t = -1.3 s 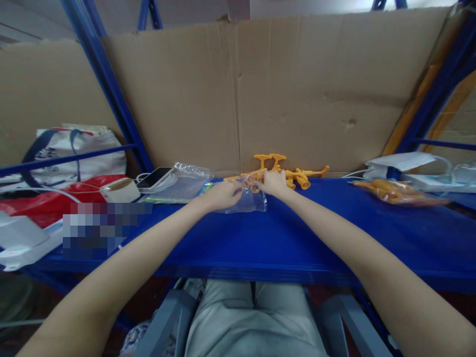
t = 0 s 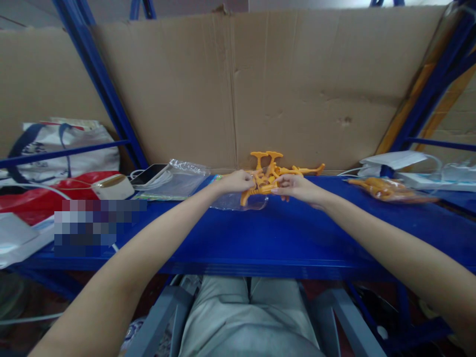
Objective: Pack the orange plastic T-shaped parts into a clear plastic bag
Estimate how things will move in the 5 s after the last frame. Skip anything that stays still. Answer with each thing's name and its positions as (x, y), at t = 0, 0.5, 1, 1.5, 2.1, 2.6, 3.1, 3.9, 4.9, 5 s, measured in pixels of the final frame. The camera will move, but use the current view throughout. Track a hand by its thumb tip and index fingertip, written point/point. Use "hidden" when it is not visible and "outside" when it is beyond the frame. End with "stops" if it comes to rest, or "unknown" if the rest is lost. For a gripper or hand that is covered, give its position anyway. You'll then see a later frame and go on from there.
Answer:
clear plastic bag with colorful header: (237, 198) (240, 199) (237, 201) (236, 201) (235, 196) (239, 201) (244, 201) (245, 199) (247, 206) (247, 206)
orange plastic T-shaped part: (258, 191) (250, 195) (240, 203) (232, 199) (221, 194) (211, 203) (231, 205) stops
orange plastic T-shaped part: hidden hidden (295, 176) (295, 176) (295, 176) (295, 176) (295, 176) (286, 189) (261, 202) (261, 201)
left hand: (252, 185)/(245, 189) (258, 184)/(251, 189) (259, 184)/(257, 190) (254, 191)/(252, 195) (267, 180)/(266, 188) (255, 183)/(252, 190) (257, 182)/(251, 185) (257, 180)/(250, 185) (267, 186)/(257, 194) (266, 187)/(257, 194)
right hand: (270, 190)/(274, 187) (260, 195)/(264, 195) (251, 204)/(255, 203) (251, 204)/(251, 199) (241, 192)/(239, 187) (258, 198)/(251, 194) (281, 186)/(288, 186) (303, 194)/(302, 188) (269, 191)/(277, 193) (267, 195)/(276, 192)

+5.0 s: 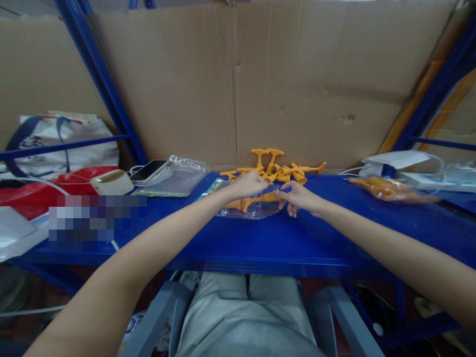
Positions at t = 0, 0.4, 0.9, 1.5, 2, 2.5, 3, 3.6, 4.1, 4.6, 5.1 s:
clear plastic bag with colorful header: (247, 203) (246, 203) (241, 202) (244, 203) (241, 202) (241, 203) (241, 202) stops
orange plastic T-shaped part: (230, 205) (228, 205) (228, 206) (227, 208) (224, 208) (225, 209) (224, 209) (219, 208) stops
orange plastic T-shaped part: (261, 199) (262, 201) (258, 198) (255, 197) (249, 194) (238, 192) (236, 193) (231, 192) stops
orange plastic T-shaped part: hidden hidden hidden hidden hidden hidden hidden hidden hidden (290, 180) (287, 194)
left hand: (266, 185)/(257, 192) (264, 185)/(255, 190) (261, 188)/(254, 191) (265, 185)/(256, 189) (223, 177)/(223, 179) (222, 178)/(226, 180) (230, 185)/(232, 184) (225, 185)/(226, 183) stops
right hand: (267, 193)/(276, 190) (277, 207)/(273, 193) (271, 201)/(270, 201) (265, 202)/(261, 198) (260, 200)/(258, 198) (244, 197)/(246, 197) (258, 192)/(253, 189) (300, 172)/(300, 169) (292, 173)/(288, 170) (294, 167)/(291, 166) (292, 192)/(289, 193)

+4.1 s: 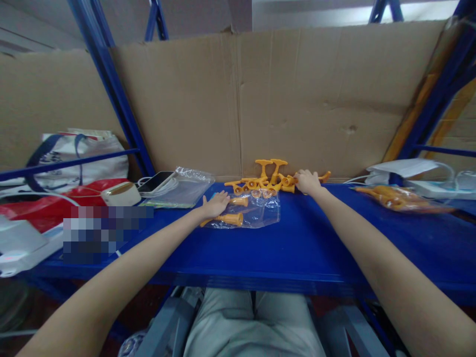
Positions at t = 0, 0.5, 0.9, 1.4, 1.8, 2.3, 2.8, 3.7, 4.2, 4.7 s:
orange plastic T-shaped part: (223, 218) (223, 218) (223, 218) (223, 218) (225, 221) hidden hidden hidden (234, 220) (237, 220)
orange plastic T-shaped part: (235, 201) (235, 201) (235, 201) (240, 203) (237, 207) hidden hidden hidden (244, 207) hidden
orange plastic T-shaped part: hidden (295, 189) (292, 204) (274, 207) (269, 206) (262, 206) (251, 203) stops
left hand: (228, 196)/(227, 193) (228, 195)/(227, 193) (230, 196)/(230, 193) (240, 189)/(243, 200) (235, 188)/(243, 197) unknown
right hand: (297, 182)/(292, 179) (298, 177)/(295, 175) (297, 202)/(294, 203) (278, 209)/(278, 210) (273, 207)/(274, 211) (262, 205)/(264, 210) (262, 204)/(253, 201) (261, 201)/(259, 204) (250, 214)/(245, 217) (281, 195)/(271, 200)

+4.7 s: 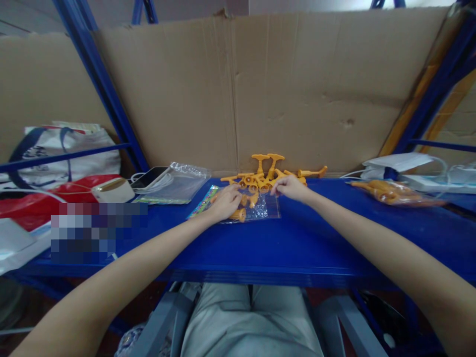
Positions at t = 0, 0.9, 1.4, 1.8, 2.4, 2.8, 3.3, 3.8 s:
orange plastic T-shaped part: (234, 215) (234, 214) (233, 215) (230, 213) (230, 213) (230, 214) (228, 213) (224, 212)
orange plastic T-shaped part: (297, 178) (295, 177) (301, 170) (277, 193) (278, 203) (271, 200) (253, 202) (249, 202)
left hand: (239, 194)/(242, 201) (242, 194)/(252, 195) (260, 195)/(264, 201) (260, 188)/(263, 195) (261, 187)/(263, 194) (261, 186)/(261, 192) (258, 184)/(267, 186) (225, 186)/(227, 183)
right hand: (278, 190)/(268, 195) (295, 182)/(294, 177) (298, 173)/(300, 167) (274, 198)/(274, 193) (287, 205)/(285, 205) (278, 202)/(277, 203) (261, 206)/(260, 206) (258, 206)/(260, 200)

